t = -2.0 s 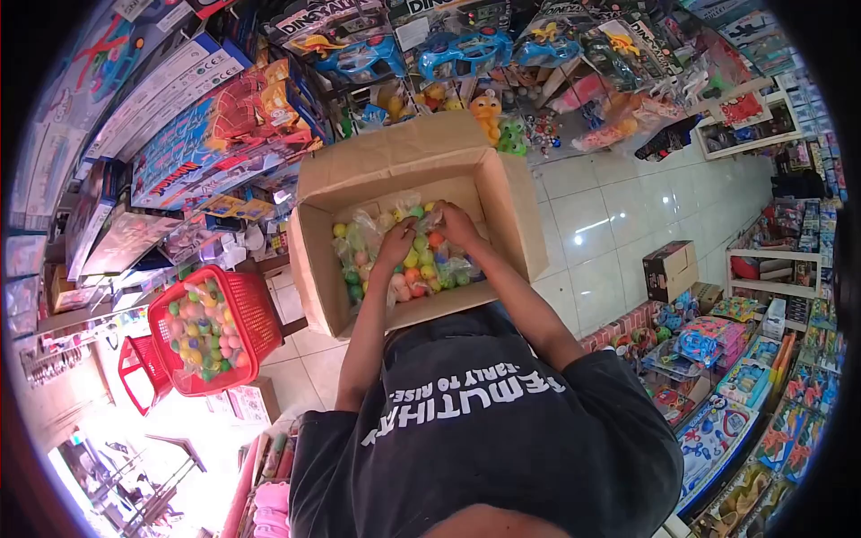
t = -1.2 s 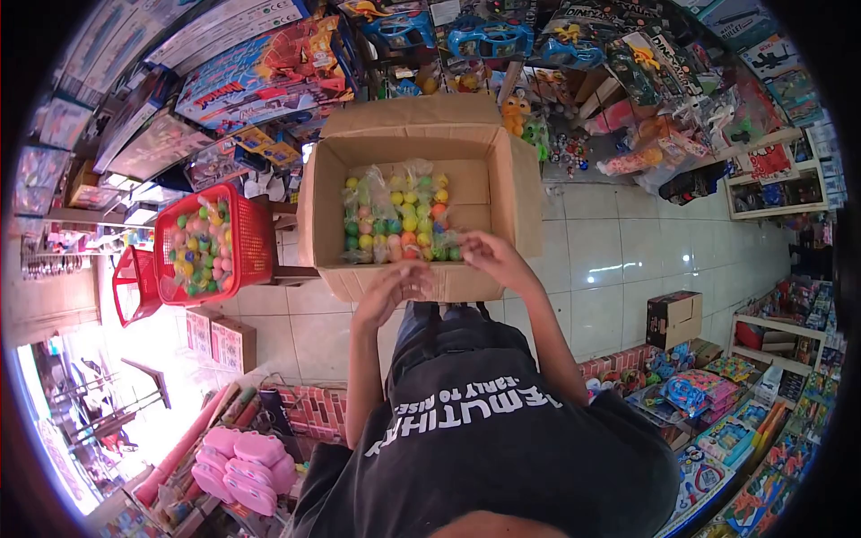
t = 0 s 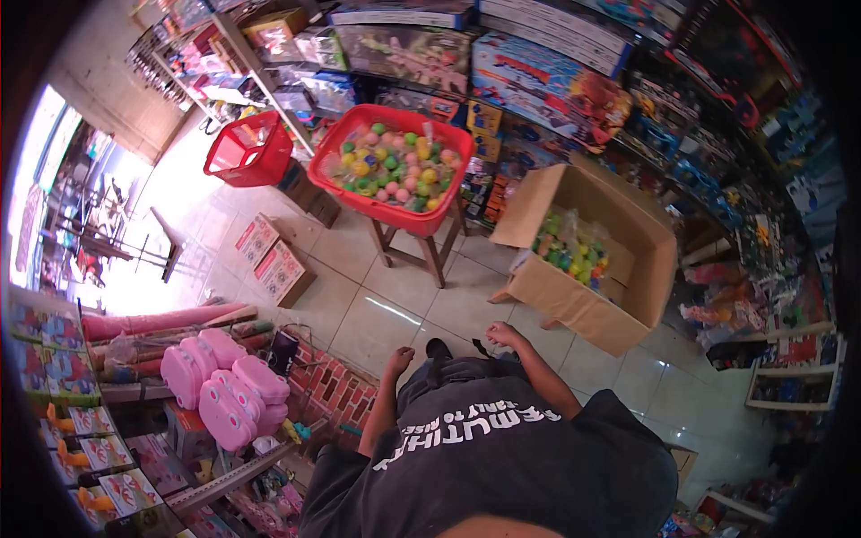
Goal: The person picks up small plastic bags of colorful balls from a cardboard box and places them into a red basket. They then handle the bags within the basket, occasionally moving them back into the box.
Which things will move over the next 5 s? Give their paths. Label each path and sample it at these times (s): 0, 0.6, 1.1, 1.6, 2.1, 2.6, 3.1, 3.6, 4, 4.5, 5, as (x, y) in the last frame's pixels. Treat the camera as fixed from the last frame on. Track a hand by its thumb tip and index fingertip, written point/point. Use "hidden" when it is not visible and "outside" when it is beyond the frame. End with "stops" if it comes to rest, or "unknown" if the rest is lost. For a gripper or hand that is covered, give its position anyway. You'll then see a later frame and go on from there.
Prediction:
small bag of yellow balls: hidden hidden (358, 167) (359, 161) (346, 159) (306, 178) (319, 186) (318, 177) (342, 206) hidden hidden
small bag of green balls: hidden hidden hidden hidden hidden (335, 162) (331, 166) (331, 142) (333, 173) (410, 213) (550, 290)
left hand: (414, 349)/(414, 349) (355, 246)/(359, 243) (343, 171)/(345, 160) (338, 171)/(341, 157) (346, 156)/(344, 145) (296, 175)/(306, 175) (307, 183)/(319, 184) (308, 176)/(317, 170) (335, 189)/(350, 185) (408, 220)/(418, 215) (542, 286)/(543, 278)
right hand: (486, 334)/(486, 334) (392, 228)/(390, 228) (362, 178)/(359, 156) (363, 167)/(366, 156) (353, 149)/(349, 164) (339, 170)/(340, 161) (341, 171)/(341, 166) (351, 145)/(351, 145) (354, 182)/(357, 174) (427, 223)/(435, 210) (543, 302)/(545, 299)

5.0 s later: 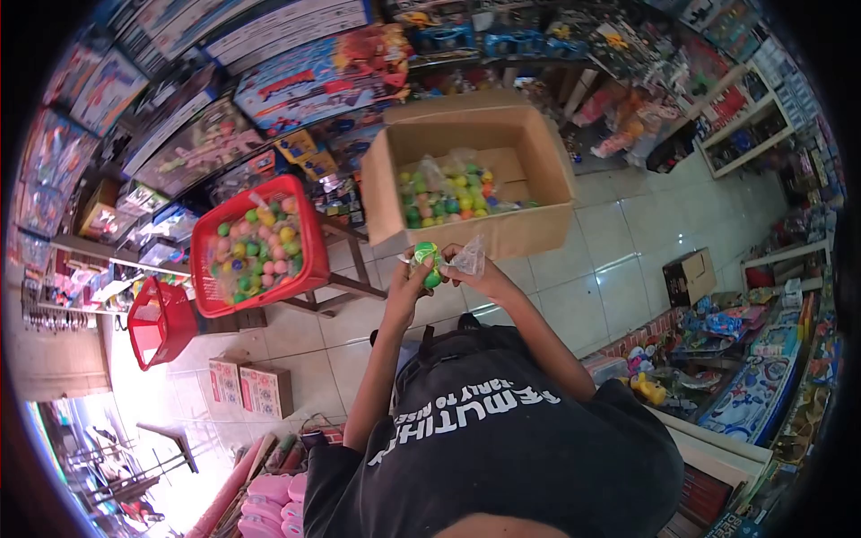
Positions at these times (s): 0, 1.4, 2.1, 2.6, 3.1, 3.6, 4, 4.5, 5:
small bag of yellow balls: hidden (464, 156) (478, 148) (509, 142) (503, 153) (495, 167) stops
small bag of green balls: (433, 262) (515, 205) (528, 205) stops
left hand: (428, 260)/(426, 250) (471, 154)/(472, 150) (486, 146)/(485, 145) (499, 122)/(509, 130) (489, 136)/(491, 146) (491, 161)/(486, 159) (492, 179)/(490, 171) (489, 174)/(489, 166) (489, 171)/(489, 167)
right hand: (442, 271)/(443, 266) (506, 193)/(507, 185) (516, 190)/(511, 179) (513, 136)/(513, 139) (511, 155)/(511, 150) (499, 178)/(503, 167) (496, 176)/(502, 166) (501, 182)/(499, 171) (513, 171)/(512, 159)

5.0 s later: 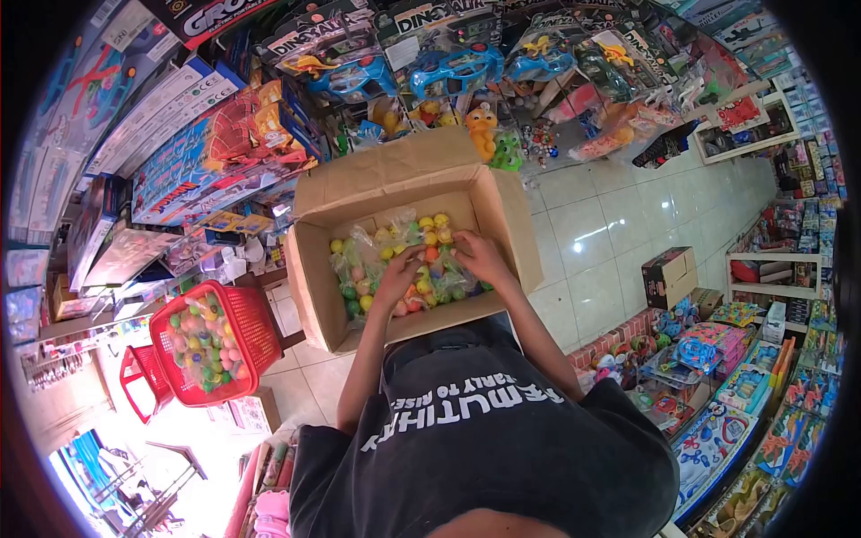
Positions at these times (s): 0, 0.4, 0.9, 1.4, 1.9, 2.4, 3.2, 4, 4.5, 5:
left hand: (424, 261)/(426, 250) (400, 311)/(421, 307) (434, 359)/(437, 352) (398, 397)/(399, 395) (345, 429)/(349, 425) (278, 439)/(281, 429) (186, 402)/(182, 396) (191, 394)/(179, 387) (191, 381)/(188, 376) (183, 369)/(188, 363)
right hand: (457, 252)/(456, 234) (481, 312)/(473, 319) (475, 356)/(477, 352) (467, 351)/(470, 350) (380, 391)/(385, 386) (274, 421)/(275, 418) (198, 383)/(190, 374) (183, 390)/(183, 384) (183, 368)/(178, 359) (194, 367)/(189, 355)

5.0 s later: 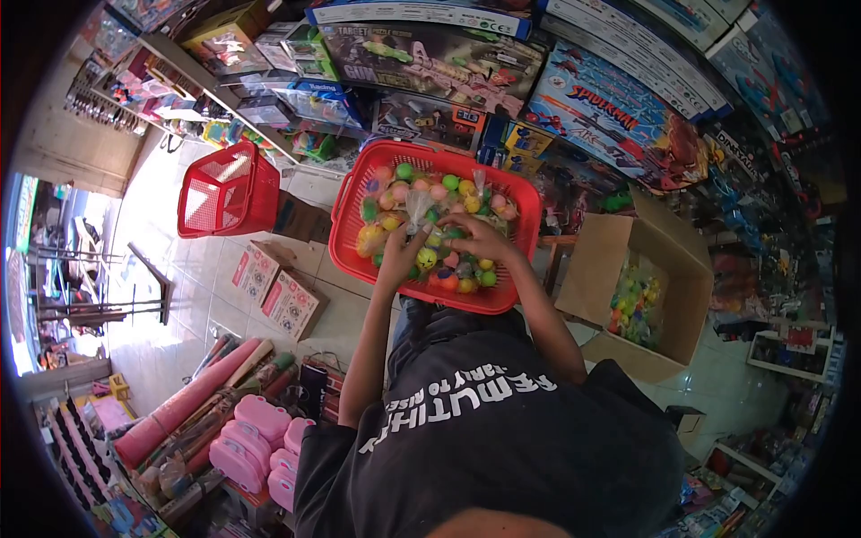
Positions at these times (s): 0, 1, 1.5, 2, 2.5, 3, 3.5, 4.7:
small bag of yellow balls: (425, 252) (460, 320) (537, 369) (600, 395) (647, 342) (654, 303) (649, 302) (646, 299)
small bag of green balls: (453, 234) (501, 314) (573, 383) (633, 416) (693, 368) (669, 316) (644, 318) (650, 327)
left hand: (428, 229)/(429, 227) (484, 312)/(490, 294) (563, 380)/(564, 369) (627, 403)/(626, 396) (672, 329)/(671, 333) (676, 287)/(675, 291) (672, 283)/(670, 285) (659, 304)/(655, 303)
right hand: (448, 239)/(446, 222) (510, 308)/(511, 306) (574, 381)/(580, 368) (633, 418)/(636, 406) (689, 374)/(691, 367) (672, 316)/(676, 312) (646, 322)/(646, 314) (664, 311)/(664, 308)

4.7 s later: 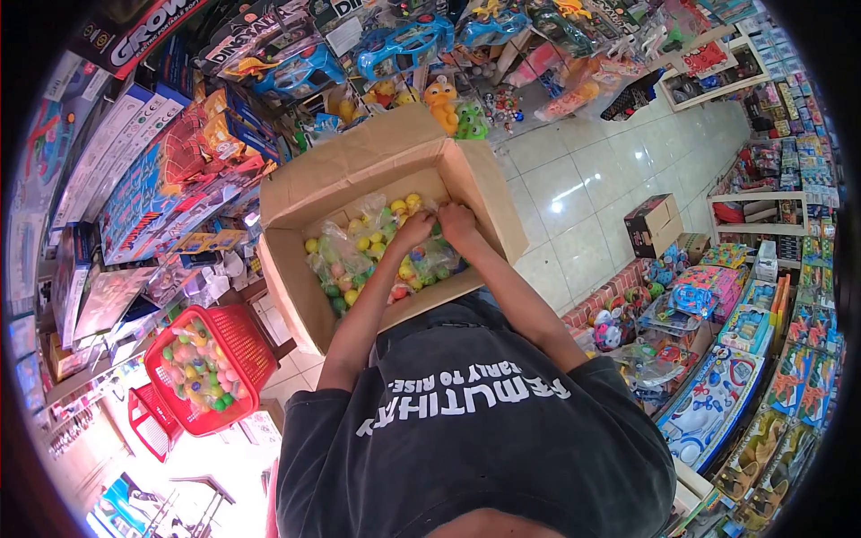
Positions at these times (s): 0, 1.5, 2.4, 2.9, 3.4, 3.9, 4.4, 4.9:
small bag of yellow balls: (428, 215) (423, 233) (429, 232) (429, 232) hidden hidden hidden hidden
left hand: (433, 216)/(436, 214) (429, 241)/(436, 225) (423, 355)/(420, 348) (402, 393)/(401, 390) (360, 426)/(364, 423) (293, 443)/(291, 435) (201, 433)/(195, 428) (196, 405)/(185, 400)
right hand: (446, 218)/(447, 212) (448, 234)/(450, 227) (474, 340)/(477, 335) (447, 333)/(451, 330) (380, 374)/(383, 368) (284, 429)/(284, 426) (206, 404)/(205, 399) (191, 398)/(180, 391)

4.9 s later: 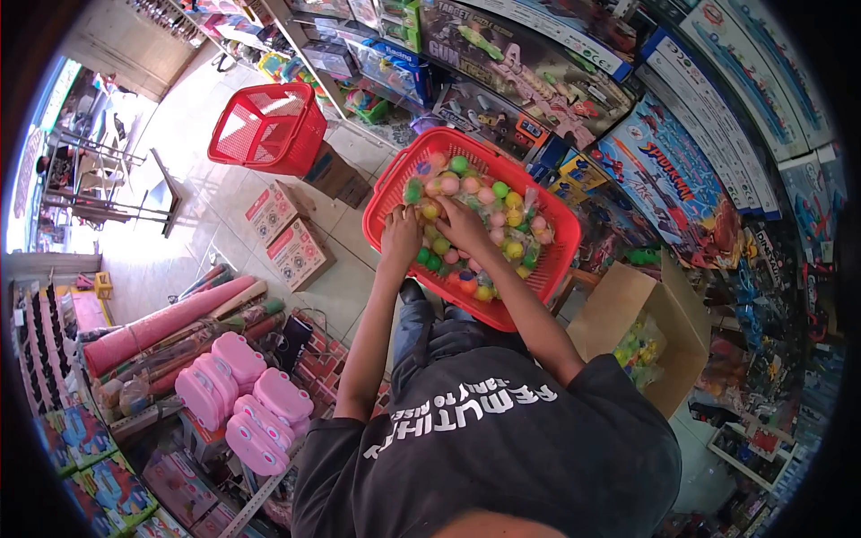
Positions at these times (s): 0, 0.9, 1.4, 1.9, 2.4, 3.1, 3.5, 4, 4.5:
small bag of yellow balls: hidden (425, 223) (436, 228) (383, 243) (385, 247) (439, 289) (495, 339) (569, 398) (611, 428)
small bag of yellow balls: hidden hidden hidden (420, 215) (412, 217) (479, 304) (524, 363) (590, 412) (618, 442)
left hand: (417, 226)/(411, 205) (420, 230)/(417, 214) (436, 230)/(433, 217) (381, 246)/(369, 228) (382, 252)/(382, 232) (435, 287)/(444, 275) (498, 341)/(498, 317) (569, 400)/(573, 388) (614, 428)/(617, 420)
right hand: (436, 222)/(436, 201) (446, 226)/(450, 216) (463, 231)/(461, 222) (429, 224)/(430, 206) (424, 223)/(426, 209) (485, 310)/(494, 309) (528, 367)/(536, 369) (591, 420)/(600, 414) (617, 450)/(623, 445)

